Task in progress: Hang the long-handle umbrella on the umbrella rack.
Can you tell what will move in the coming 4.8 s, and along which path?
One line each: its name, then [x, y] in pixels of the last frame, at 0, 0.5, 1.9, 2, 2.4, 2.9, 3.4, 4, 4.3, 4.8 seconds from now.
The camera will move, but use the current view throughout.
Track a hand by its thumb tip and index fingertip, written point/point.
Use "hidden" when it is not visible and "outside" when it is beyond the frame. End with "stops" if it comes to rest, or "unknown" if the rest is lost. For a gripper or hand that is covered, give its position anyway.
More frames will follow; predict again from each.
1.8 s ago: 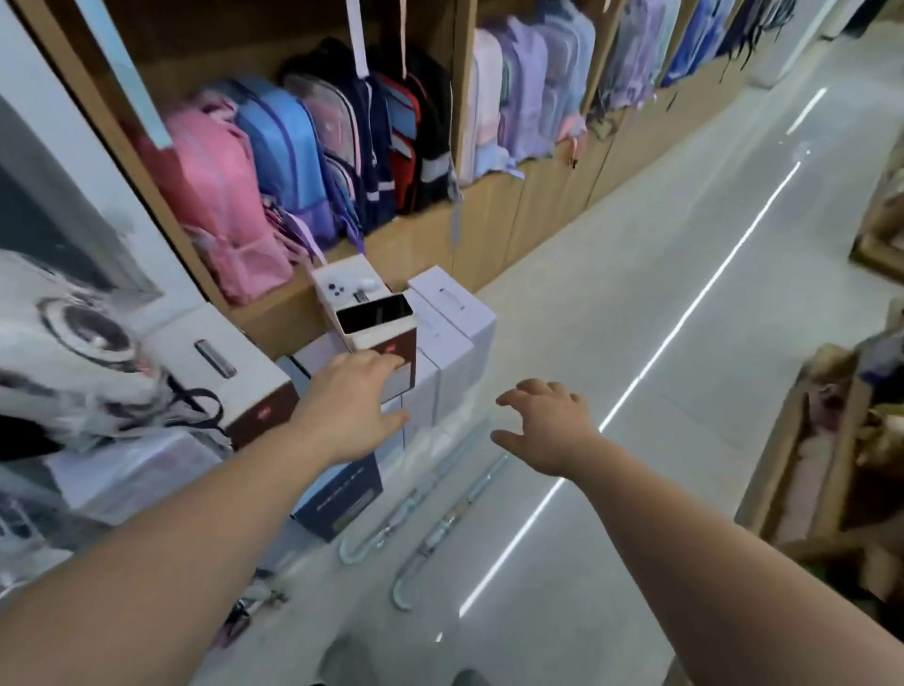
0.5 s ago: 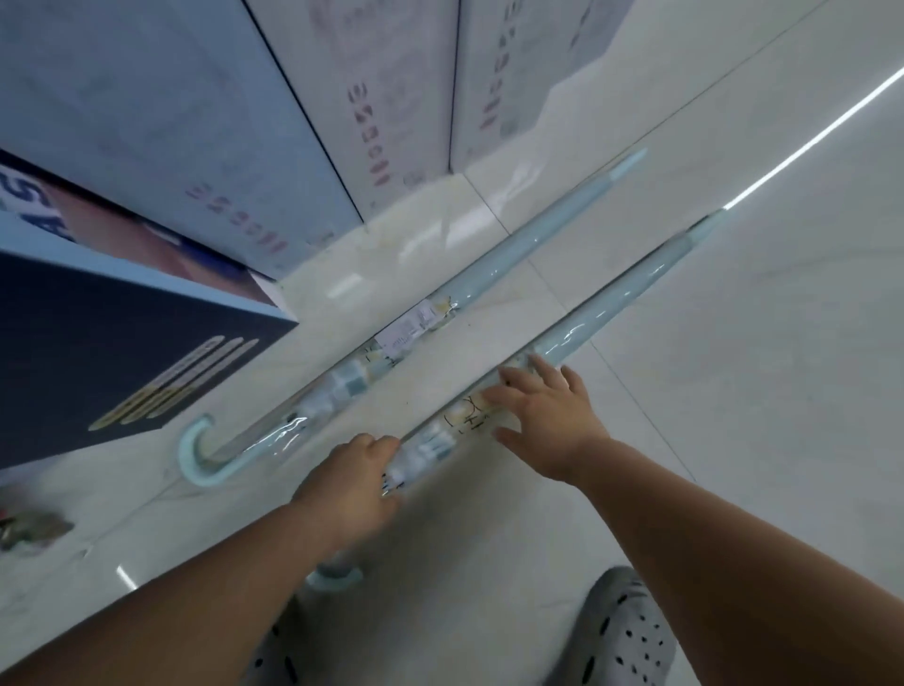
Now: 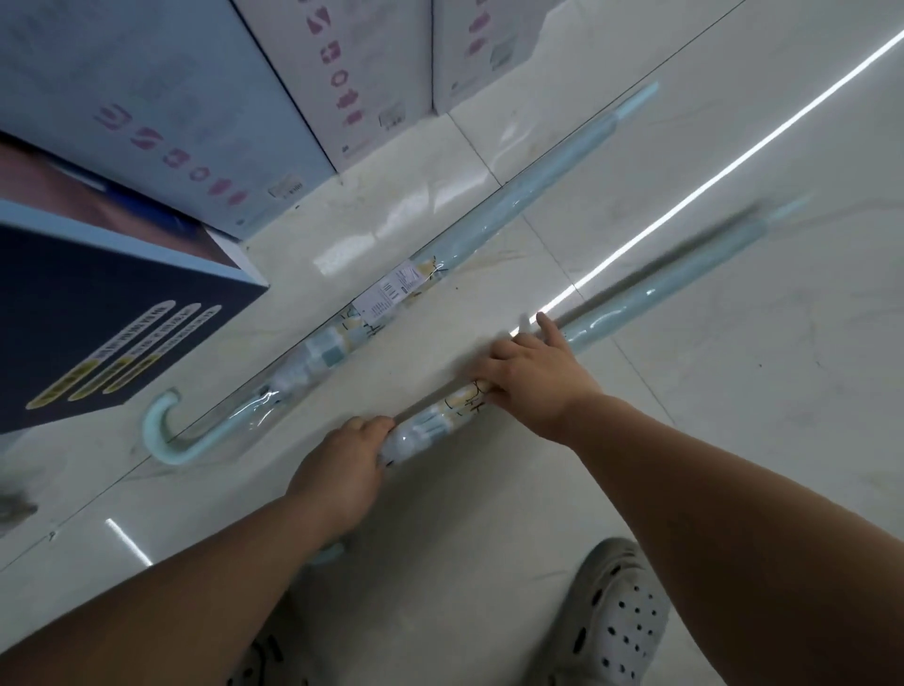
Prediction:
mint-blue long-handle umbrella in plastic sleeve: [511, 371] [860, 483] hidden hidden hidden hidden hidden hidden hidden hidden
left hand: [382, 460]/[393, 427] [521, 488]/[546, 418] unknown
right hand: [487, 391]/[475, 374] [854, 493]/[827, 461] unknown

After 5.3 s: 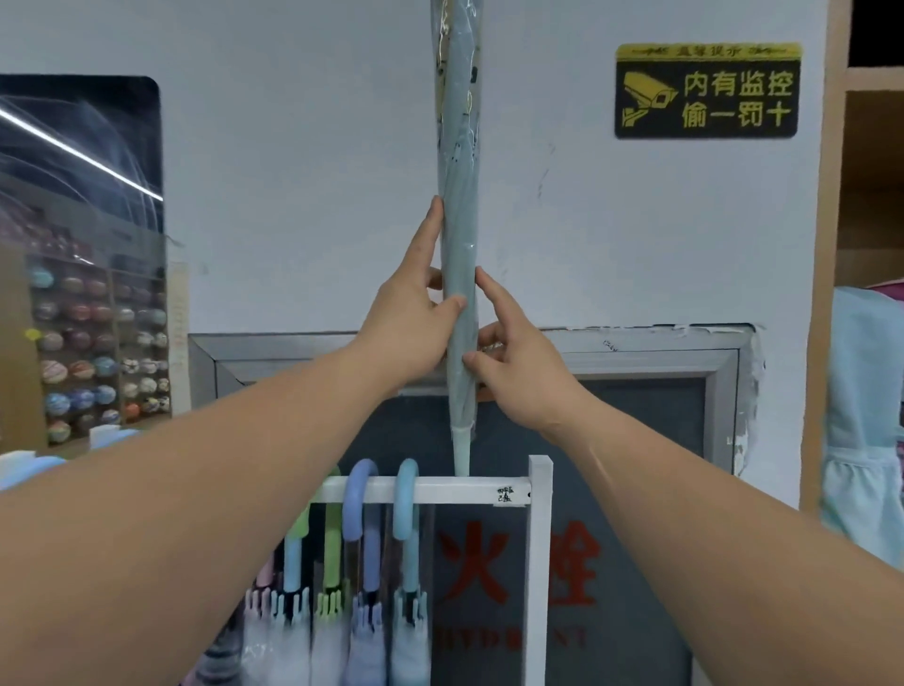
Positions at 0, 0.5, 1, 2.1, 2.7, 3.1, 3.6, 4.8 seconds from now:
mint-blue long-handle umbrella in plastic sleeve: [459, 68] [435, 199] [463, 245] [454, 413] [448, 544] [449, 576] [461, 612] outside
left hand: [460, 294]/[437, 188] [462, 380]/[425, 280] [464, 419]/[447, 328] [454, 410]/[435, 330] [448, 404]/[421, 327] [446, 432]/[449, 373] [425, 305]/[414, 270] [459, 519]/[455, 457]
right hand: [468, 349]/[470, 263] [475, 364]/[474, 312] [457, 353]/[484, 266] [445, 350]/[483, 271] [455, 380]/[468, 334] [449, 415]/[452, 376] [440, 452]/[432, 408] [455, 479]/[452, 442]

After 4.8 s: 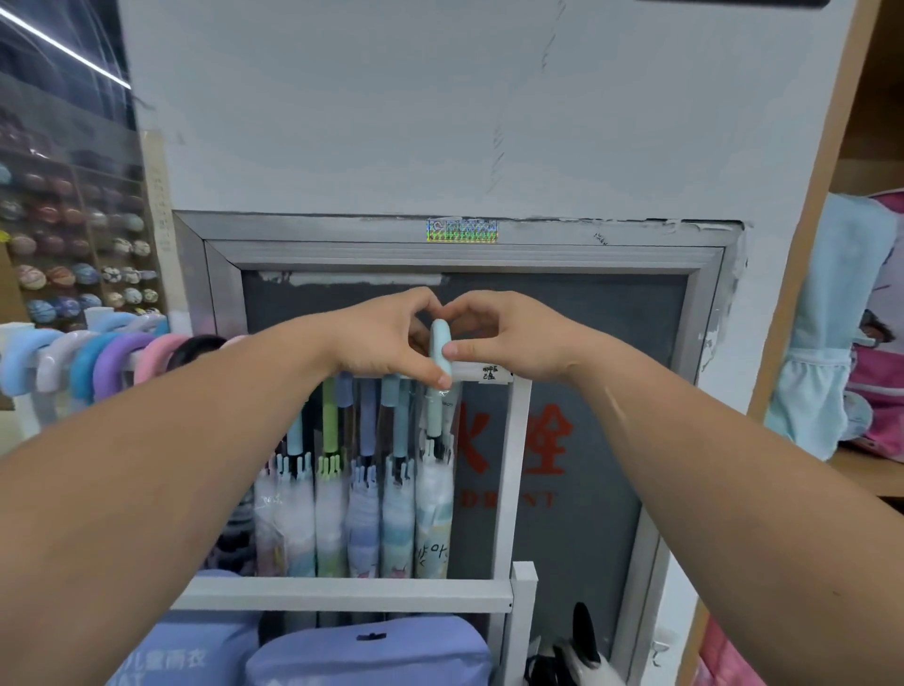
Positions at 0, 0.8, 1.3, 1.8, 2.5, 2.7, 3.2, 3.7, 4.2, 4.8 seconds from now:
left hand: [447, 388]/[444, 337] [396, 402]/[406, 335] [376, 401]/[388, 327] [375, 414]/[375, 309] outside unknown
right hand: [444, 353]/[441, 323] [416, 383]/[422, 344] [403, 385]/[407, 342] [450, 405]/[454, 349] unknown

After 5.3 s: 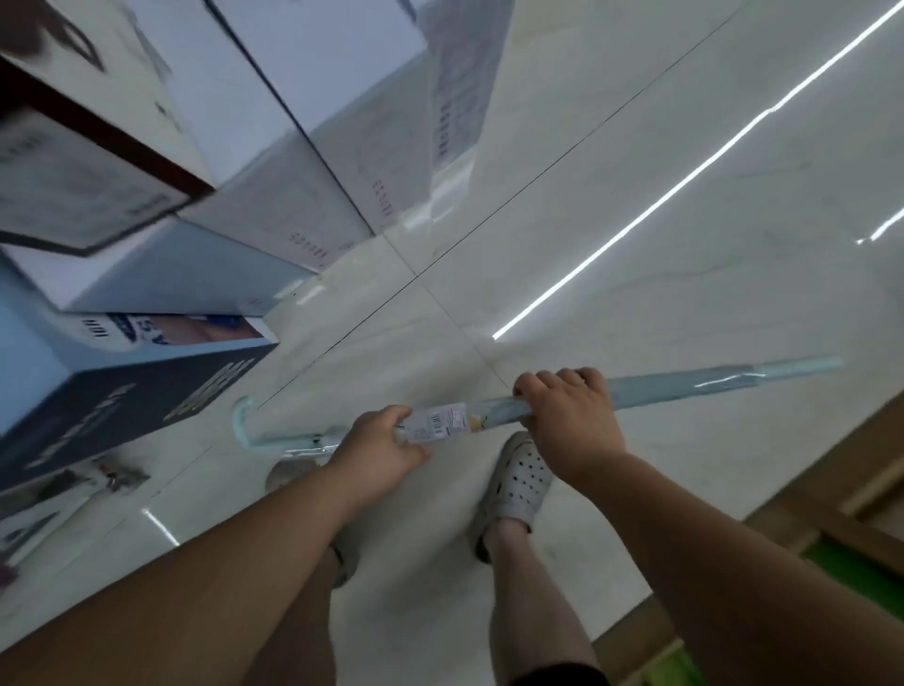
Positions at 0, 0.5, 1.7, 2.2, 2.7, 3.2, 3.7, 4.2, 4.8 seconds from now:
mint-blue long-handle umbrella with barcode label: [494, 413] [799, 378] hidden hidden hidden hidden hidden hidden hidden

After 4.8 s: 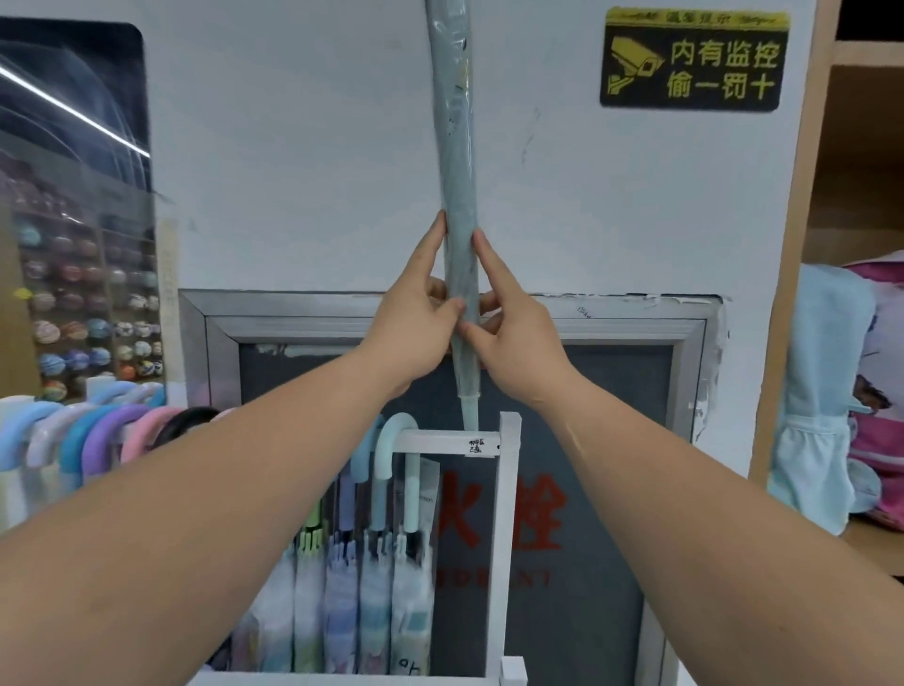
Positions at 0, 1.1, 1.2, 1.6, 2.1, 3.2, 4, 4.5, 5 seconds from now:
mint-blue long-handle umbrella with barcode label: [452, 78] [442, 209] [448, 224] [485, 281] [471, 346] [458, 497] [459, 530] [464, 612] [453, 642]
left hand: [461, 298]/[444, 208] [455, 330]/[435, 259] [461, 344]/[442, 269] [469, 350]/[467, 286] [469, 346]/[455, 272] [465, 362]/[461, 294] [464, 403]/[475, 341] [437, 440]/[440, 394] [397, 486]/[412, 399]
right hand: [459, 315]/[476, 227] [465, 382]/[474, 308] [469, 358]/[479, 291] [471, 351]/[500, 269] [481, 361]/[493, 296] [498, 321]/[494, 298] [473, 254]/[482, 208] [461, 381]/[462, 326] [450, 466]/[453, 408]

